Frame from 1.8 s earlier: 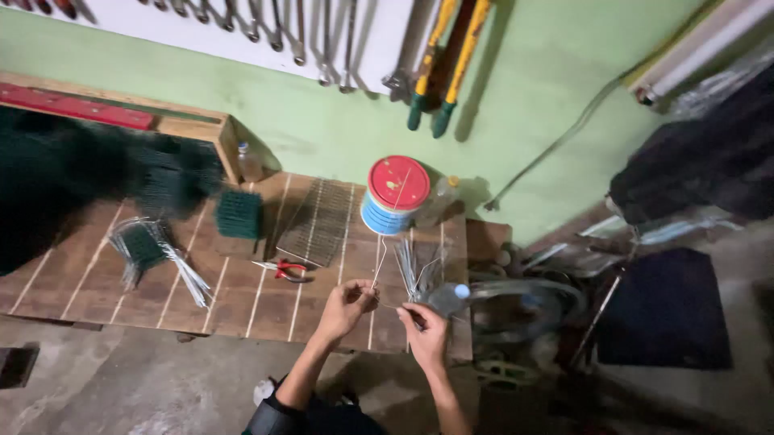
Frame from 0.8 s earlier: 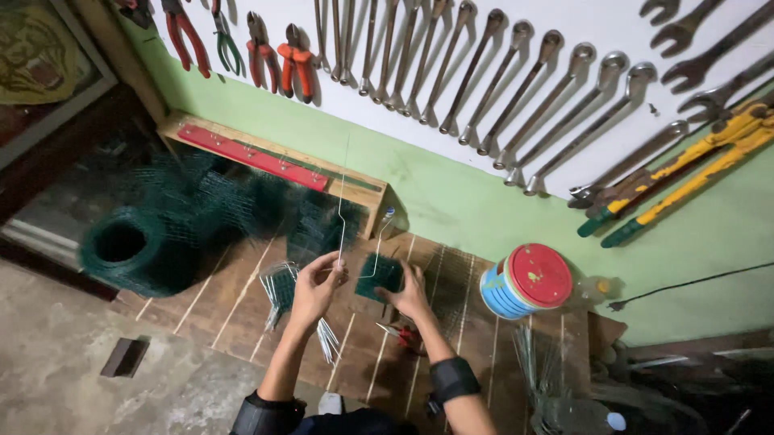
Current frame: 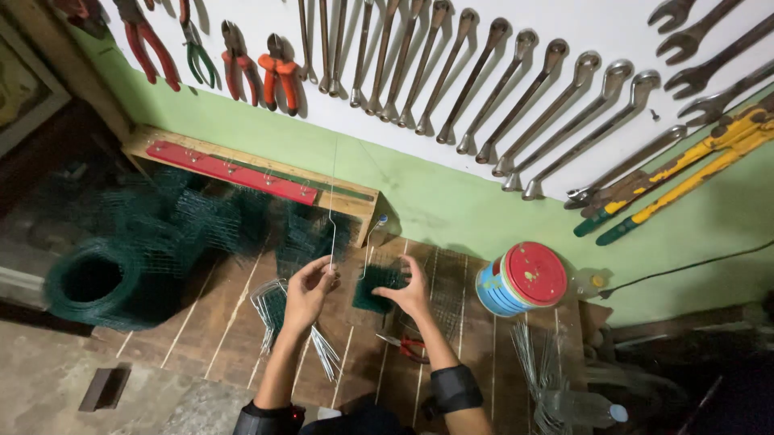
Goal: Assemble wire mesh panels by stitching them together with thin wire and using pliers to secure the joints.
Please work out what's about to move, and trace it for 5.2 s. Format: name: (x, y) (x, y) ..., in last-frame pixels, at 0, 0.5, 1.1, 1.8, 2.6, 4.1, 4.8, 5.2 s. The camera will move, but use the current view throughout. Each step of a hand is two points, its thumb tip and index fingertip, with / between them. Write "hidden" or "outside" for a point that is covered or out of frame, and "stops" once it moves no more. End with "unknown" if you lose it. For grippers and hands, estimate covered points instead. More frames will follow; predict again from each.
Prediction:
bent silver wire frame: (348, 251) (341, 239) (341, 235) (387, 235) (416, 251) (444, 240) (438, 243) (433, 244)
small green wire mesh square: (380, 285) (379, 265) (411, 246) (439, 244) (452, 236) (457, 247) (449, 247) (445, 248)
left hand: (331, 271)/(332, 258) (328, 261)/(330, 249) (327, 256)/(328, 244) (365, 238)/(368, 225) (388, 242)/(392, 231) (419, 256)/(401, 226) (438, 259)/(432, 237) (444, 265)/(426, 229)
right hand: (375, 290)/(399, 256) (385, 255)/(396, 242) (410, 233)/(412, 227) (447, 276)/(440, 242) (461, 255)/(469, 240) (456, 256)/(473, 250) (457, 255)/(467, 246) (450, 259)/(462, 248)

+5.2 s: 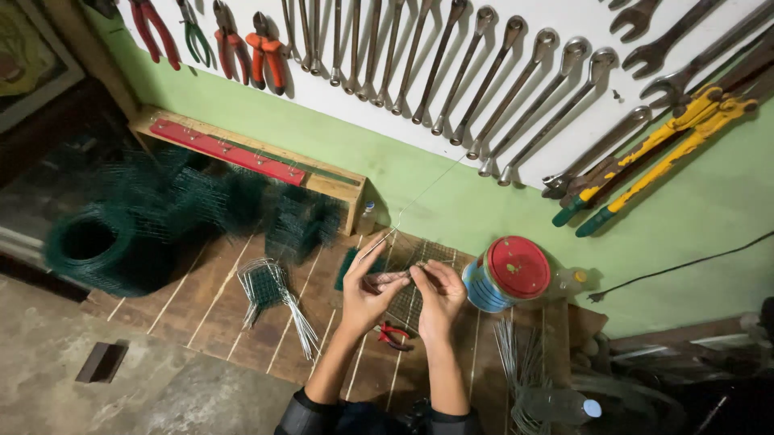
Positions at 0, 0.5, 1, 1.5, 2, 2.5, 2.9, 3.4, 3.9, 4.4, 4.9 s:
bent silver wire frame: (397, 256) (395, 261) (390, 261) (384, 262) (379, 264) (377, 263) (373, 259) stops
small green wire mesh square: (399, 262) (396, 267) (391, 268) (383, 268) (375, 269) (373, 268) (369, 263) (372, 261) (367, 264) stops
left hand: (403, 279)/(386, 241) (397, 281)/(375, 243) (394, 286)/(367, 248) (386, 286)/(360, 245) (375, 290)/(361, 244) (370, 286)/(360, 238) (368, 283)/(359, 235) (374, 282)/(355, 241) (376, 288)/(366, 252) stops
right hand: (416, 273)/(429, 262) (430, 270)/(437, 263) (424, 273)/(424, 262) (420, 273)/(413, 263) (412, 281)/(411, 271) (410, 279)/(408, 269) (404, 270)/(401, 262) (412, 266)/(438, 246) (406, 268)/(425, 254) (403, 266)/(417, 255) (407, 267)/(421, 261)

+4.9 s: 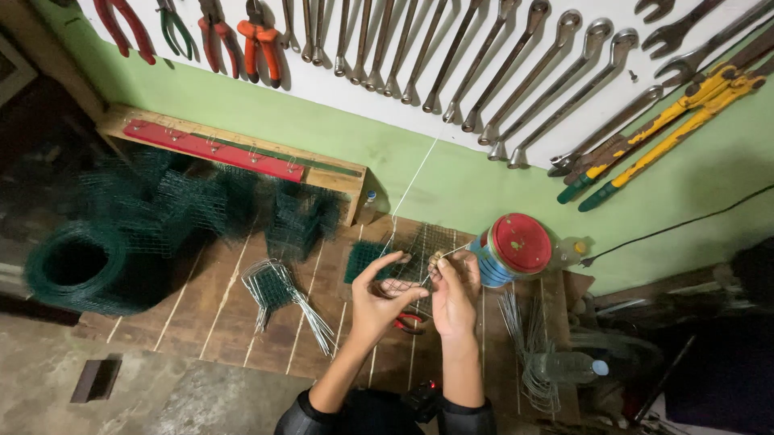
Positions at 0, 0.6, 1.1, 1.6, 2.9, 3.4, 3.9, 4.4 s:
bent silver wire frame: (408, 256) (408, 258) (410, 258) (410, 260) (384, 244) (387, 239) (394, 239) (409, 238)
small green wire mesh square: (405, 267) (405, 267) (407, 267) (407, 268) (381, 253) (382, 251) (387, 250) (402, 249)
red-handled needle-nose pliers: (406, 321) (406, 321) (406, 321) (406, 321) (398, 323) (390, 327) (433, 298) (447, 280)
left hand: (420, 291)/(403, 254) (415, 292)/(401, 247) (415, 289)/(401, 244) (416, 292)/(403, 243) (393, 274)/(369, 231) (394, 272)/(369, 229) (401, 270)/(374, 225) (413, 273)/(388, 227)
right hand: (442, 262)/(455, 256) (441, 266)/(456, 274) (445, 267)/(457, 277) (441, 270)/(456, 285) (398, 331)/(400, 308) (392, 330)/(400, 330) (451, 287)/(430, 299) (460, 282)/(455, 290)

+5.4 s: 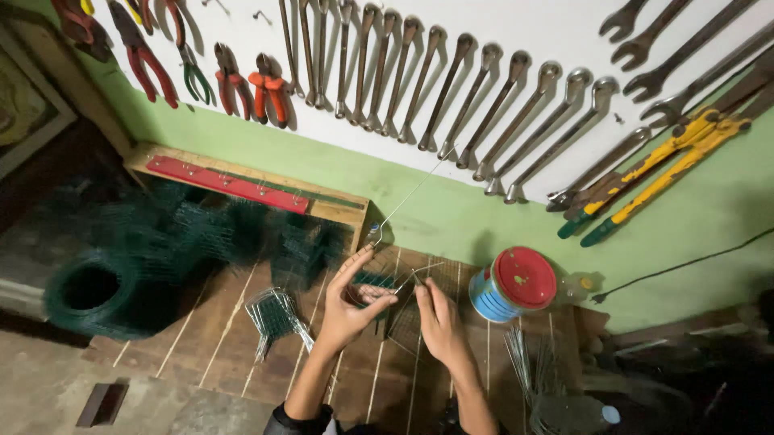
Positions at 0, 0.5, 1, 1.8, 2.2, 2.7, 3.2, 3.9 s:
bent silver wire frame: (387, 266) (376, 267) (384, 272) (387, 276) (385, 273) (386, 274) (384, 283) (375, 275)
left hand: (390, 297)/(372, 252) (379, 298)/(360, 250) (383, 305)/(368, 257) (382, 306)/(372, 264) (387, 306)/(371, 251) (383, 308)/(375, 253) (376, 316)/(378, 263) (381, 303)/(361, 252)
right hand: (422, 297)/(429, 282) (415, 298)/(411, 295) (414, 298)/(407, 299) (420, 296)/(427, 284) (419, 295)/(421, 299) (416, 292)/(425, 292) (412, 299)/(419, 291) (412, 287)/(416, 283)

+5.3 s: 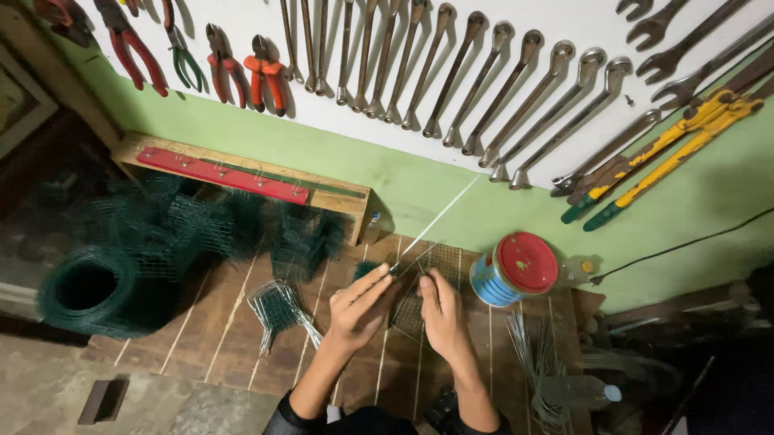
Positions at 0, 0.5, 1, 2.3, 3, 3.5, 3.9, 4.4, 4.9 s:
bent silver wire frame: (402, 266) (386, 267) (392, 269) (406, 279) (409, 276) (413, 267) (430, 272) (448, 277) (453, 282)
small green wire mesh square: (394, 277) (381, 276) (387, 278) (401, 286) (404, 285) (407, 276) (425, 279) (443, 283) (449, 287)
red-handled needle-nose pliers: (428, 286) (431, 289) (438, 291) (447, 304) (448, 299) (468, 311) (475, 295) (490, 299) (501, 304)
left hand: (390, 289)/(389, 276) (392, 296)/(369, 248) (393, 306)/(373, 245) (400, 317)/(392, 252) (407, 314)/(397, 247) (414, 300)/(396, 246) (434, 306)/(412, 256) (454, 316)/(430, 257) (462, 319)/(436, 259)
right hand: (424, 280)/(420, 279) (428, 284)/(434, 274) (433, 288)/(430, 279) (440, 303)/(438, 292) (443, 294)/(442, 285) (449, 292)/(448, 286) (465, 284)/(457, 281) (480, 291)/(475, 282) (502, 294)/(483, 287)

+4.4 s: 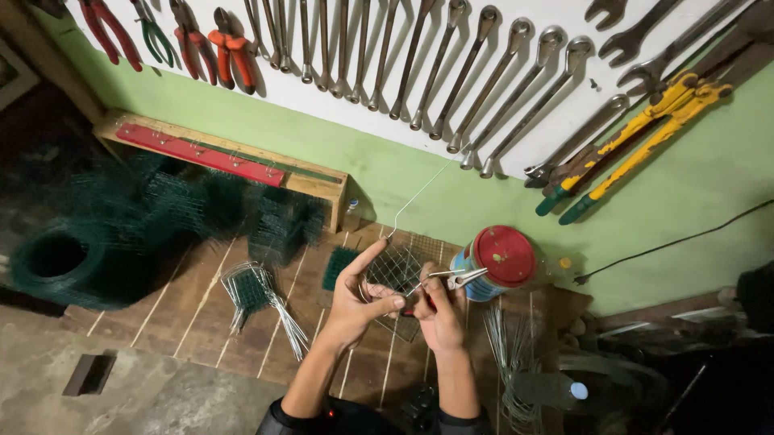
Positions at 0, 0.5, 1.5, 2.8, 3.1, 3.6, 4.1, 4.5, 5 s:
bent silver wire frame: (400, 263) (405, 268) (407, 269) (404, 272) (404, 271) (405, 266) (399, 277) (376, 265) (373, 269)
small green wire mesh square: (394, 269) (400, 273) (401, 275) (398, 278) (399, 276) (398, 273) (399, 284) (378, 274) (375, 274)
red-handled needle-nose pliers: (443, 288) (454, 293) (451, 302) (446, 305) (443, 301) (445, 293) (444, 282) (425, 286) (415, 295)
left hand: (400, 302)/(384, 243) (407, 305)/(388, 245) (402, 308)/(389, 245) (402, 310)/(391, 248) (403, 307)/(390, 245) (412, 299)/(388, 244) (379, 278)/(373, 248) (363, 276)/(342, 238) (363, 286)/(359, 256)
right hand: (433, 279)/(430, 270) (455, 283)/(439, 275) (446, 294)/(434, 295) (438, 292)/(429, 301) (436, 290)/(431, 289) (441, 283)/(435, 278) (437, 267)/(437, 268) (412, 279)/(408, 270) (407, 280)/(403, 276)

